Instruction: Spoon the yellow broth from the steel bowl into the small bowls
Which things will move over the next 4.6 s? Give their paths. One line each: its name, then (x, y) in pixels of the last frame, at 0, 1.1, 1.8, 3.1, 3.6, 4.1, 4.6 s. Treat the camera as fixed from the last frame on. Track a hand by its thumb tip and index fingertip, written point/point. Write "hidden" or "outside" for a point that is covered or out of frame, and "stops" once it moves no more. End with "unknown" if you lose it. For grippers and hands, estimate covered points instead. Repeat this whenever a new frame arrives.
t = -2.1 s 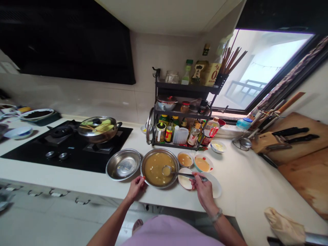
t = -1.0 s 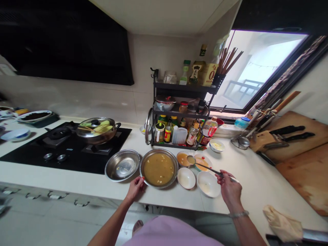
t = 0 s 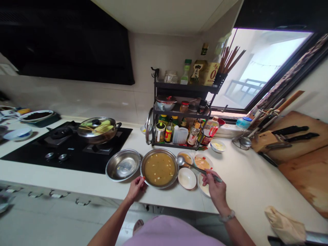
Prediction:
steel ladle with dark handle: (197, 169) (186, 172) (218, 170) (181, 176) (187, 171) (203, 168) (221, 168)
right hand: (208, 172)/(205, 170) (197, 170)/(195, 171) (230, 172)/(229, 173) (190, 175)/(188, 174) (198, 170)/(196, 171) (216, 169)/(214, 170) (231, 172)/(230, 171)

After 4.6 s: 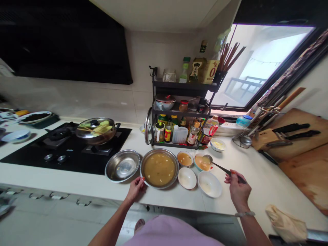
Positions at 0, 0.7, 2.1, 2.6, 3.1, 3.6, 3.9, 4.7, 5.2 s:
steel ladle with dark handle: (221, 167) (195, 169) (188, 172) (215, 168) (221, 166) (179, 173) (169, 175) (185, 174) (200, 169)
right hand: (232, 171)/(231, 170) (204, 173)/(200, 170) (200, 171)/(199, 172) (229, 171)/(228, 171) (228, 178)/(224, 173) (187, 177)/(184, 174) (175, 176)/(173, 175) (196, 173)/(194, 173) (212, 171)/(211, 170)

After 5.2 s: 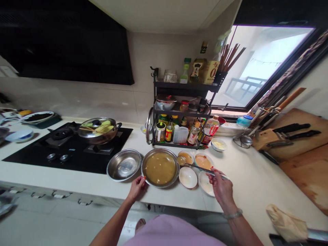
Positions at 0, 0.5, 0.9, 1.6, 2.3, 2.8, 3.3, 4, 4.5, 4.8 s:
steel ladle with dark handle: (200, 168) (224, 169) (225, 165) (178, 175) (171, 182) (178, 188) (201, 197) (168, 192) (170, 187) (174, 187)
left hand: (145, 177)/(143, 184) (145, 177)/(143, 184) (145, 178)/(143, 185) (145, 179)/(144, 187) (146, 182)/(145, 188) stops
right hand: (213, 170)/(211, 169) (234, 172)/(233, 171) (232, 182)/(228, 176) (186, 182)/(184, 179) (179, 183)/(181, 181) (188, 191)/(189, 190) (212, 202)/(214, 198) (173, 201)/(172, 193) (179, 188)/(181, 186) (183, 189)/(185, 188)

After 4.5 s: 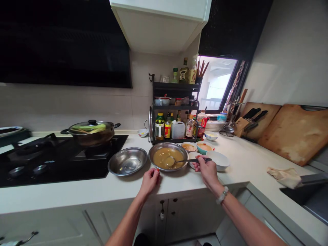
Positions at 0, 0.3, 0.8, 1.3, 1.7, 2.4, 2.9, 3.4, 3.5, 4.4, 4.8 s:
steel ladle with dark handle: (187, 161) (191, 158) (211, 154) (214, 159) (188, 158) (185, 160) (195, 159) (217, 158) (218, 159) (182, 159) (185, 161)
right hand: (196, 154)/(196, 157) (201, 153)/(201, 155) (223, 151)/(224, 152) (223, 163)/(220, 161) (195, 160)/(194, 158) (195, 156)/(195, 157) (206, 155)/(207, 156) (229, 155)/(231, 156) (230, 156)/(232, 157) (188, 159)/(186, 158) (194, 156)/(194, 158)

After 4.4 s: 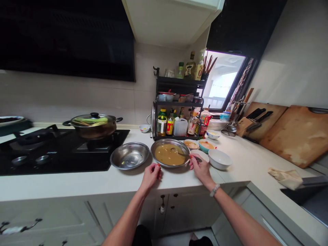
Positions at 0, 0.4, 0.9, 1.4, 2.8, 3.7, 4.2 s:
steel ladle with dark handle: (185, 156) (187, 157) (197, 157) (215, 154) (190, 157) (212, 156) (217, 159)
right hand: (191, 156)/(189, 155) (197, 153)/(197, 156) (209, 154)/(209, 155) (229, 152)/(230, 153) (200, 153)/(200, 155) (225, 153)/(226, 154) (228, 166)/(225, 163)

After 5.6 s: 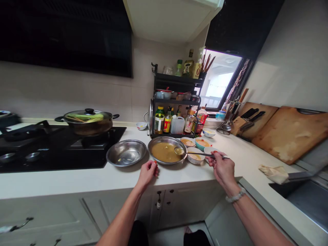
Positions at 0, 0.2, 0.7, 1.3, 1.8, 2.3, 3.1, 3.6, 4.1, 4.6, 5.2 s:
steel ladle with dark handle: (199, 154) (208, 152) (215, 154) (188, 157) (192, 155) (205, 153) (208, 152) (186, 159) (192, 156) (206, 153) (213, 154)
right hand: (212, 151)/(212, 152) (222, 150)/(222, 151) (224, 158)/(222, 157) (197, 156)/(195, 156) (202, 152)/(204, 152) (218, 150)/(219, 151) (219, 161)/(216, 157) (192, 156)/(191, 156) (202, 152)/(203, 153) (219, 151)/(219, 151) (222, 162)/(219, 159)

